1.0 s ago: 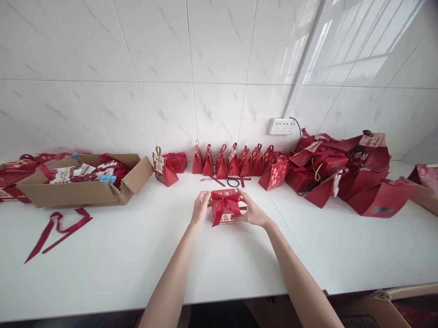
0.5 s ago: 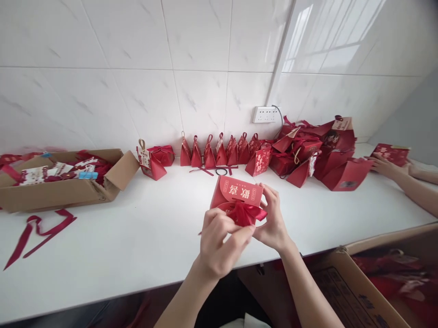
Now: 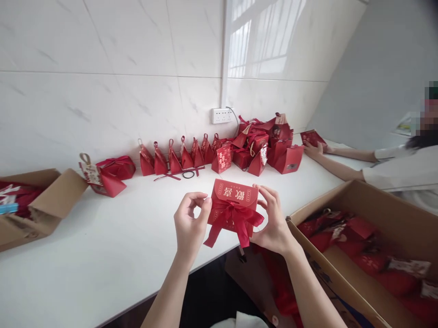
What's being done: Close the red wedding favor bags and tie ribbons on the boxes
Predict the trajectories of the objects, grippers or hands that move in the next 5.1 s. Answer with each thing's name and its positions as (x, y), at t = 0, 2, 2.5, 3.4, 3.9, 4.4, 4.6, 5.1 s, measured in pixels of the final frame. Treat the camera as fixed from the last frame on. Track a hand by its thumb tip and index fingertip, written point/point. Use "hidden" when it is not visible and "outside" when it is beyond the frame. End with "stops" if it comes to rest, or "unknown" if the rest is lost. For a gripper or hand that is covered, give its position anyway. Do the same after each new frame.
red gift box with ribbon bow: (233, 210) (296, 253) hidden hidden hidden hidden hidden hidden
red favor bag with wedding couple card: (258, 161) (258, 161) (258, 161) (257, 165) (254, 167) (184, 210) (175, 207) (175, 192)
left hand: (208, 198)/(206, 199) (308, 249)/(304, 244) (315, 263)/(313, 239) (189, 203)/(195, 204) (193, 196)/(197, 196) (158, 166)/(167, 168) (155, 166)/(159, 173) (157, 164)/(154, 173)
right hand: (241, 225)/(257, 185) (292, 265)/(296, 249) unknown

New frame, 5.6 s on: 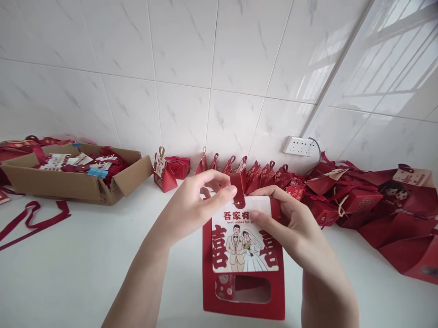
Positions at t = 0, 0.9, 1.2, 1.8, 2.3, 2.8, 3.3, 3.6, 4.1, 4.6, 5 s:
red favor bag with wedding couple card: (244, 255) (254, 258) (252, 252) (253, 251) (255, 251) (257, 252) (258, 253) (260, 255) (262, 254) (267, 203) (276, 201)
left hand: (235, 186)/(231, 186) (250, 188)/(245, 200) (253, 187)/(249, 190) (255, 198)/(251, 199) (249, 207)/(247, 198) (253, 211)/(245, 201) (253, 203)/(254, 195) (257, 194)/(254, 203) (259, 194)/(253, 202) (270, 202)/(261, 179) (279, 216)/(261, 171)
right hand: (250, 209)/(250, 202) (254, 206)/(260, 214) (254, 202)/(260, 203) (265, 193)/(272, 200) (265, 195)/(272, 202) (265, 199)/(275, 206) (266, 197)/(275, 205) (266, 198)/(274, 205) (265, 196)/(271, 201) (294, 167)/(291, 169) (326, 183)/(318, 177)

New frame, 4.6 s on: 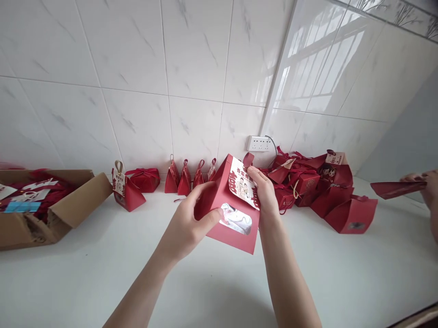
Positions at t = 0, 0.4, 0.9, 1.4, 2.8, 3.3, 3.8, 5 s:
red favor bag with wedding couple card: (231, 204) (236, 201) outside outside hidden hidden outside hidden
red floral favor bag with gold characters: (260, 187) (260, 187) (260, 187) (260, 187) (260, 187) (260, 187) (260, 187) (254, 194)
left hand: (225, 205)/(220, 183) (230, 218)/(215, 177) (312, 327)/(307, 287) outside outside outside outside (268, 287)/(282, 293)
right hand: (247, 167)/(247, 168) (269, 178)/(265, 174) unknown

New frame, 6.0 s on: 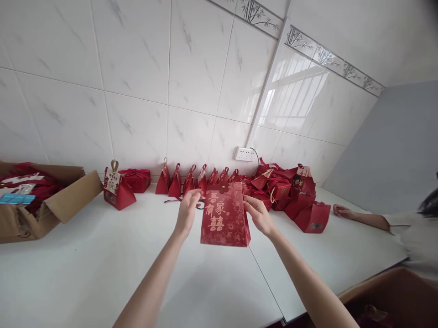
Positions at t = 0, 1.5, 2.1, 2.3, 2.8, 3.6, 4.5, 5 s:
red floral favor bag with gold characters: (224, 216) (215, 238) (220, 247) (222, 252) (216, 259) (218, 258) (212, 257) (209, 246)
left hand: (197, 195)/(200, 196) (199, 190)/(197, 199) (200, 193)/(200, 201) (200, 203)/(207, 199) (202, 206)/(206, 208) (204, 218)/(199, 214) (204, 195)/(198, 203) (206, 198)/(193, 219)
right hand: (240, 200)/(244, 212) (211, 204)/(214, 211) (209, 209)/(213, 216) (210, 213)/(214, 220) (202, 224)/(210, 225) (206, 217)/(208, 220) (206, 216)/(214, 223) (209, 213)/(212, 204)

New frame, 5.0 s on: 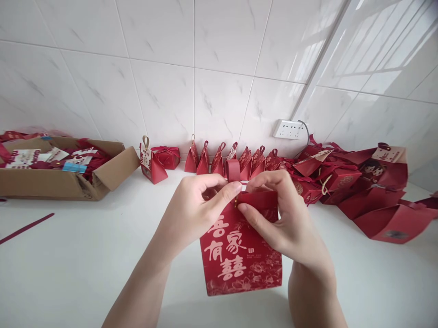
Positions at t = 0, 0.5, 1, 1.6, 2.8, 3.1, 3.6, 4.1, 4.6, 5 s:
red floral favor bag with gold characters: (240, 242) (242, 258) (246, 259) (244, 248) (247, 250) (250, 245) (248, 242) (244, 244) (253, 241) (260, 248)
left hand: (241, 184)/(222, 209) (240, 184)/(222, 211) (240, 184)/(220, 211) (237, 184)/(220, 209) (240, 186)/(219, 211) (238, 183)/(224, 210) (248, 189)/(235, 209) (240, 194)/(236, 193) (246, 197)/(247, 193) (251, 207)/(254, 204)
right hand: (244, 204)/(249, 193) (247, 210)/(241, 207) (250, 205)/(247, 209) (249, 204)/(246, 208) (252, 205)/(251, 214) (251, 205)/(256, 197) (254, 200)/(251, 204) (253, 197)/(251, 200) (266, 200)/(262, 202) (273, 208)/(267, 210)

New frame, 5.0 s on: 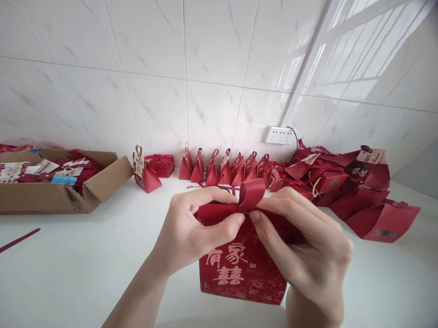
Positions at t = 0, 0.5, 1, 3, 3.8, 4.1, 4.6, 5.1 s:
red floral favor bag with gold characters: (244, 253) (238, 244) (235, 243) (252, 212) (290, 286) outside outside hidden
left hand: (236, 213)/(239, 211) (233, 210)/(238, 215) (232, 202)/(236, 204) (241, 207)/(246, 210) (276, 226)/(268, 198) (307, 252)/(292, 252) outside outside
right hand: (256, 214)/(248, 215) (251, 209)/(244, 213) (248, 205)/(243, 212) (262, 159)/(251, 169) (312, 226)/(299, 233) (313, 279)/(301, 286) outside unknown

